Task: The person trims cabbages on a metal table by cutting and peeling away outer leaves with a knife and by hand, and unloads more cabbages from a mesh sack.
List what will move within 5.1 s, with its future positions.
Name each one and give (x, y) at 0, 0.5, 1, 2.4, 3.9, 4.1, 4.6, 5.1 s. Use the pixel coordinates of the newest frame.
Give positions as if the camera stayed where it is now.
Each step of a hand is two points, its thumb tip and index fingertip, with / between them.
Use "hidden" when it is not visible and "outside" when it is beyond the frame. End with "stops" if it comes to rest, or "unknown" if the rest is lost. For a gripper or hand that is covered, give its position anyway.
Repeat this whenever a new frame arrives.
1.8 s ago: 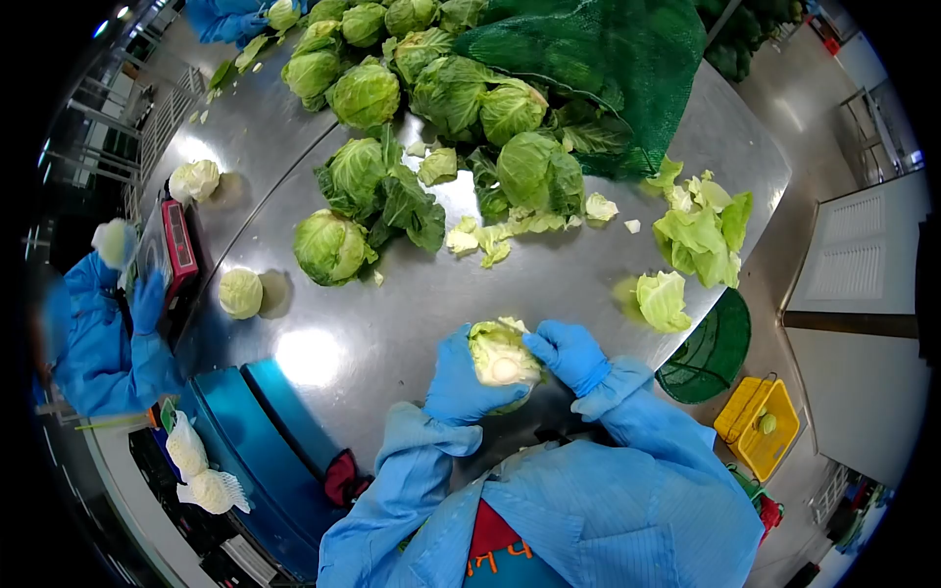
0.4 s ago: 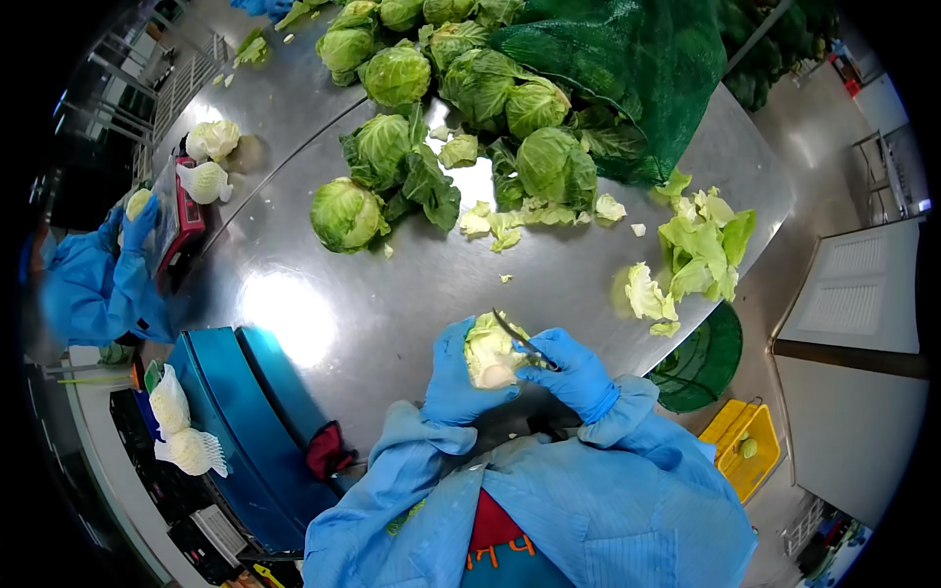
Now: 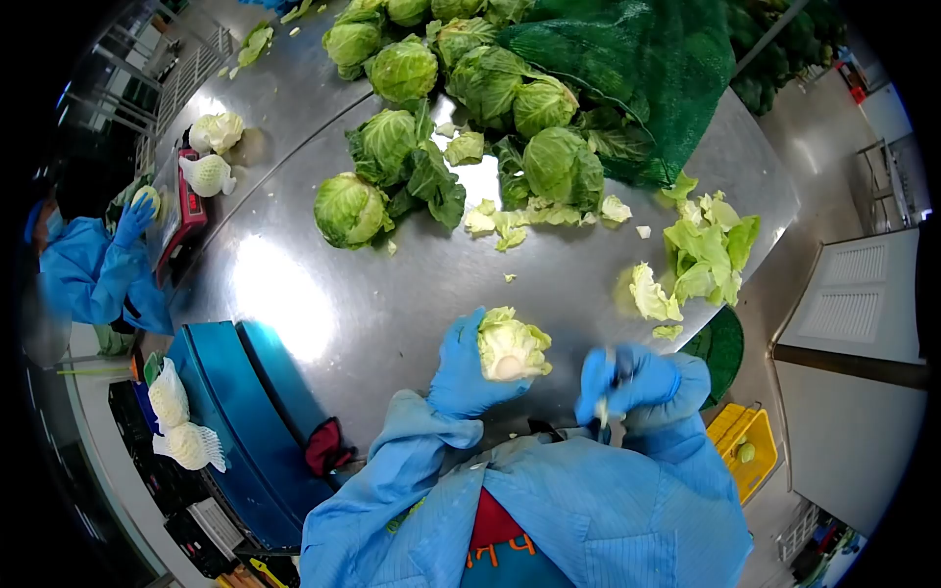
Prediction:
pale trimmed cabbage: (510, 347) (480, 361) (451, 345) (493, 349) (523, 328) (524, 325) (526, 326) (518, 336)
curved knife with wooden handle: (610, 391) (520, 303) hidden (592, 315) (537, 327) (539, 321) (565, 308) (518, 311)
pale green cabbage leaf: hidden (506, 311) (461, 303) (651, 293) hidden hidden hidden hidden
left hand: (520, 385)/(476, 312) (482, 379)/(459, 346) (411, 347)/(438, 323) (512, 374)/(446, 308) (548, 355)/(501, 292) (549, 351)/(518, 302) (548, 356)/(511, 296) (547, 350)/(529, 317)
right hand: (605, 408)/(569, 371) (501, 314)/(501, 327) (591, 299)/(614, 268) (605, 283)/(612, 263) (544, 337)/(556, 346) (544, 331)/(558, 340) (547, 326)/(562, 302) (528, 333)/(533, 305)

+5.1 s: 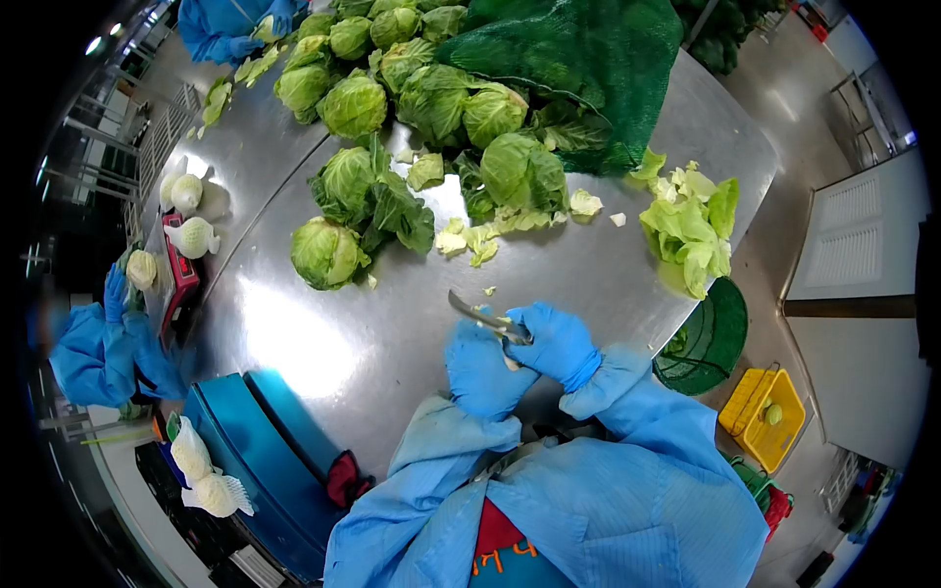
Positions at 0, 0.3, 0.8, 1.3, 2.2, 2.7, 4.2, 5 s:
pale trimmed cabbage: (500, 350) (507, 355) (498, 364) (493, 365) (488, 369) (491, 378) (471, 371) (457, 363)
curved knife with wooden handle: (496, 325) (499, 326) (506, 327) (512, 328) (533, 333) (544, 336) (505, 350) (628, 304)
large pale cabbage leaf: hidden hidden hidden hidden (474, 324) (504, 319) (676, 301) (676, 301)
left hand: (531, 358)/(508, 329) (529, 360)/(488, 320) (524, 375)/(472, 324) (520, 380)/(470, 331) (517, 392)/(436, 335) (511, 403)/(460, 347) (491, 403)/(438, 347) (465, 392)/(442, 331)
right hand: (509, 345)/(510, 316) (526, 325)/(532, 303) (505, 343)/(508, 328) (507, 340)/(515, 336) (477, 314)/(482, 315) (523, 295)/(526, 308) (500, 382)/(489, 340) (610, 351)/(599, 327)

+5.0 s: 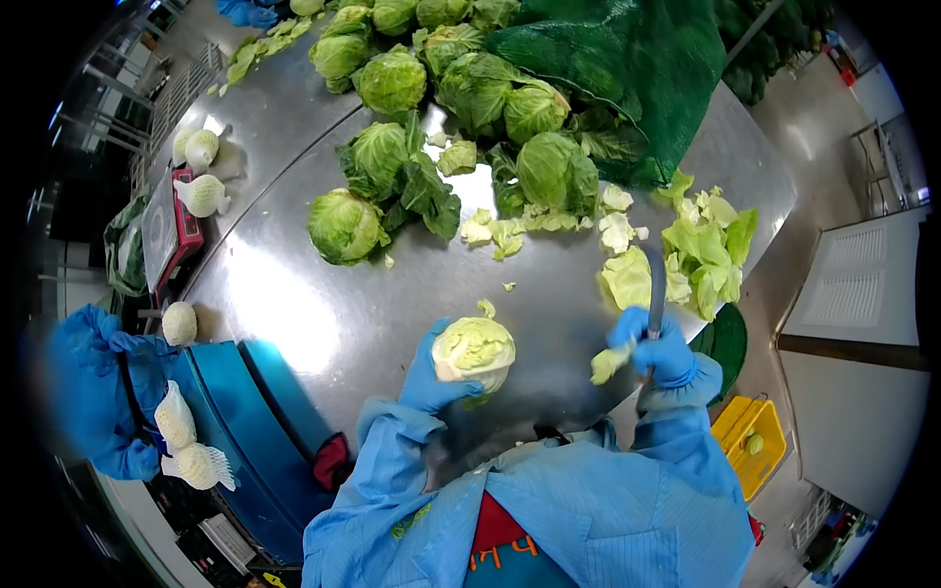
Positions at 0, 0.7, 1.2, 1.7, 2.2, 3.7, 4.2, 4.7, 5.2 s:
pale trimmed cabbage: (473, 356) (408, 344) (481, 358) (503, 328) (441, 337) (507, 351) (499, 350) stops
curved knife with wooden handle: (654, 316) (548, 312) (534, 358) (546, 297) (555, 324) (536, 275) (519, 356) (510, 337) (513, 323)
left hand: (479, 386)/(460, 322) (362, 357)/(413, 330) (453, 363)/(499, 362) (512, 371)/(480, 297) (391, 342)/(449, 318) (525, 381)/(482, 325) (525, 384)/(472, 319) stops
right hand: (632, 360)/(624, 335) (549, 276)/(552, 257) (515, 382)/(528, 322) (524, 315)/(516, 289) (549, 319)/(530, 317) (535, 304)/(551, 307) (528, 368)/(543, 372) (517, 344)/(536, 360) (517, 341)/(536, 348)

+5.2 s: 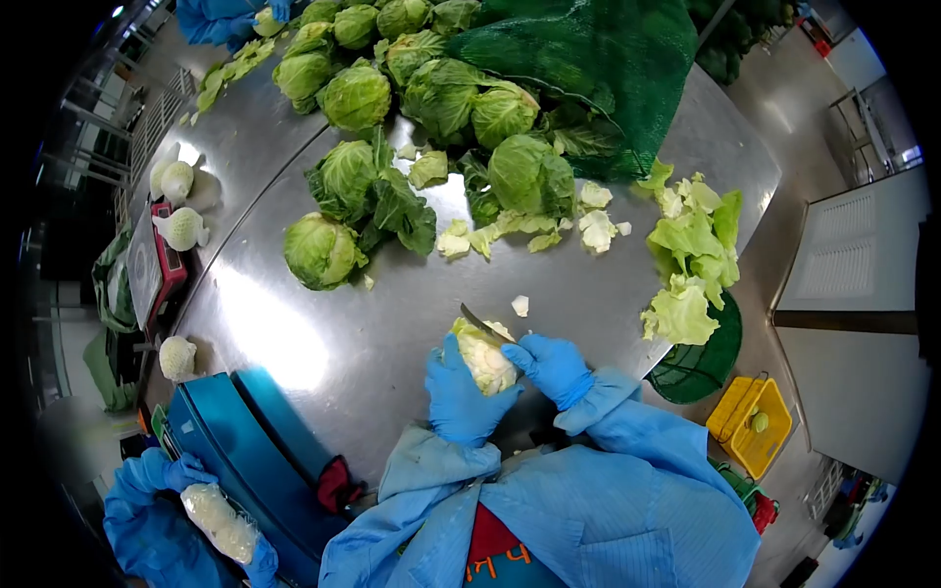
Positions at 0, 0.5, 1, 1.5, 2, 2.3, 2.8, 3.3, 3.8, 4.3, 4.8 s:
pale trimmed cabbage: (484, 359) (485, 366) (487, 381) (474, 396) (474, 393) (460, 403) (469, 419) (470, 417) (464, 409) (466, 412) (452, 413)
curved knife with wooden handle: (497, 335) (482, 332) (553, 334) (488, 363) (472, 367) (464, 370) (450, 374) (487, 349) (540, 337) (470, 375) hidden
left hand: (510, 390)/(452, 339) (517, 381)/(467, 333) (512, 395)/(475, 333) (503, 411)/(440, 349) (507, 398)/(439, 344) (487, 409)/(420, 353) (477, 426)/(422, 395) (477, 424)/(448, 383) (464, 409)/(433, 377) (481, 416)/(439, 378) (456, 423)/(429, 379)
right hand: (503, 354)/(524, 358) (486, 365)/(485, 334) (526, 328)/(524, 318) (476, 394)/(470, 364) (485, 388)/(479, 370) (558, 308)/(562, 279) (460, 406)/(448, 379) (470, 356)/(465, 366) (508, 337)/(512, 319) (471, 381)/(459, 360) (508, 346)/(514, 320)

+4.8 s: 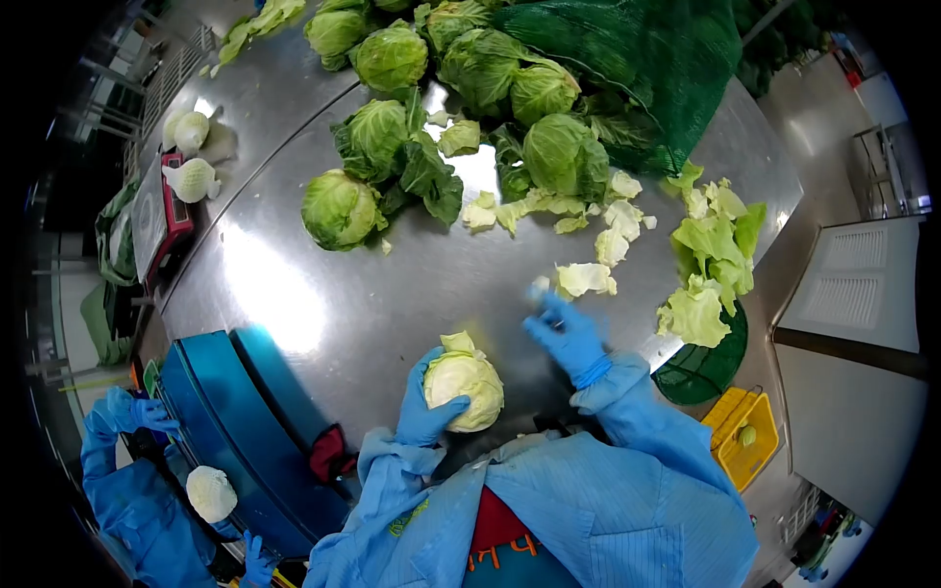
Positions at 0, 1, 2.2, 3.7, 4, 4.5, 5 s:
pale trimmed cabbage: (463, 390) (439, 386) (465, 366) (474, 352) (420, 339) (228, 278) (255, 252)
curved knife with wooden handle: hidden hidden (497, 346) (537, 304) (579, 295) (634, 288) (639, 246)
yellow-green cabbage leaf: hidden (586, 262) (618, 224) stops
left hand: (467, 401)/(441, 353) (411, 397)/(442, 352) (465, 380)/(456, 341) (485, 377)/(444, 324) (429, 362)/(373, 318) (224, 269)/(202, 283) (372, 101)/(358, 64)
right hand: (527, 326)/(535, 300) (603, 289)/(611, 275) (493, 379)/(479, 329) (505, 322)/(503, 302) (553, 305)/(548, 278) (619, 276)/(623, 255) (621, 247)/(625, 223)

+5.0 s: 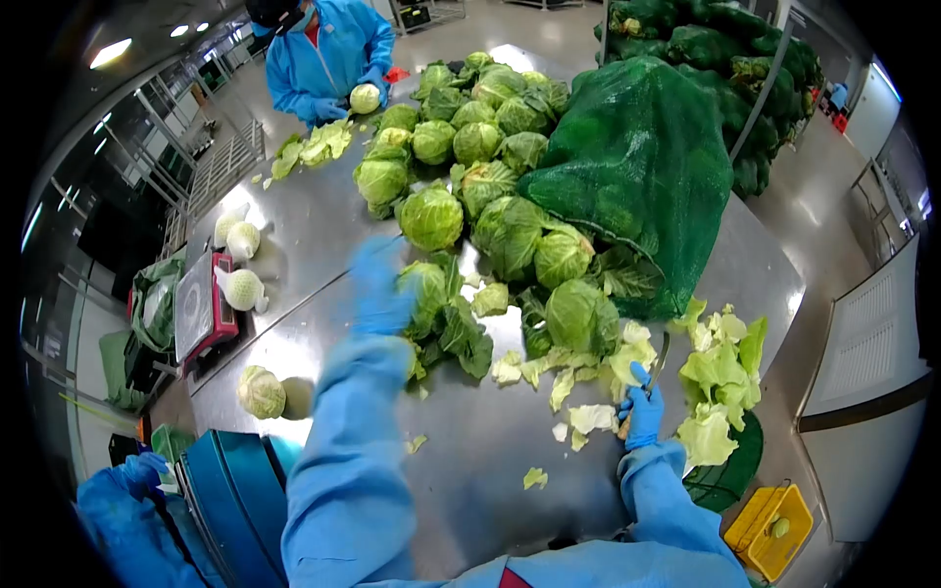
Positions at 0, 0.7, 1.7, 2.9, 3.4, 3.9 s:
curved knife with wooden handle: (648, 385) (645, 383) (541, 452) stops
green mesh sack of cabbages: (640, 173) (640, 173) (637, 163) (645, 144) (623, 153) (647, 147)
light green cabbage: (563, 256) (559, 255) hidden (522, 281) stops
leafy green cabbage: (509, 235) (513, 238) (523, 254) hidden hidden hidden
left hand: (420, 275)/(408, 240) (524, 259)/(522, 201) (581, 239)/(598, 196) (584, 142)/(592, 128) (604, 198)/(598, 199) (624, 164)/(633, 155)
right hand: (631, 390)/(635, 368) (631, 389)/(635, 371) (627, 273)/(627, 270) (626, 216)/(628, 213) (665, 181)/(666, 180) (661, 188)/(660, 184)

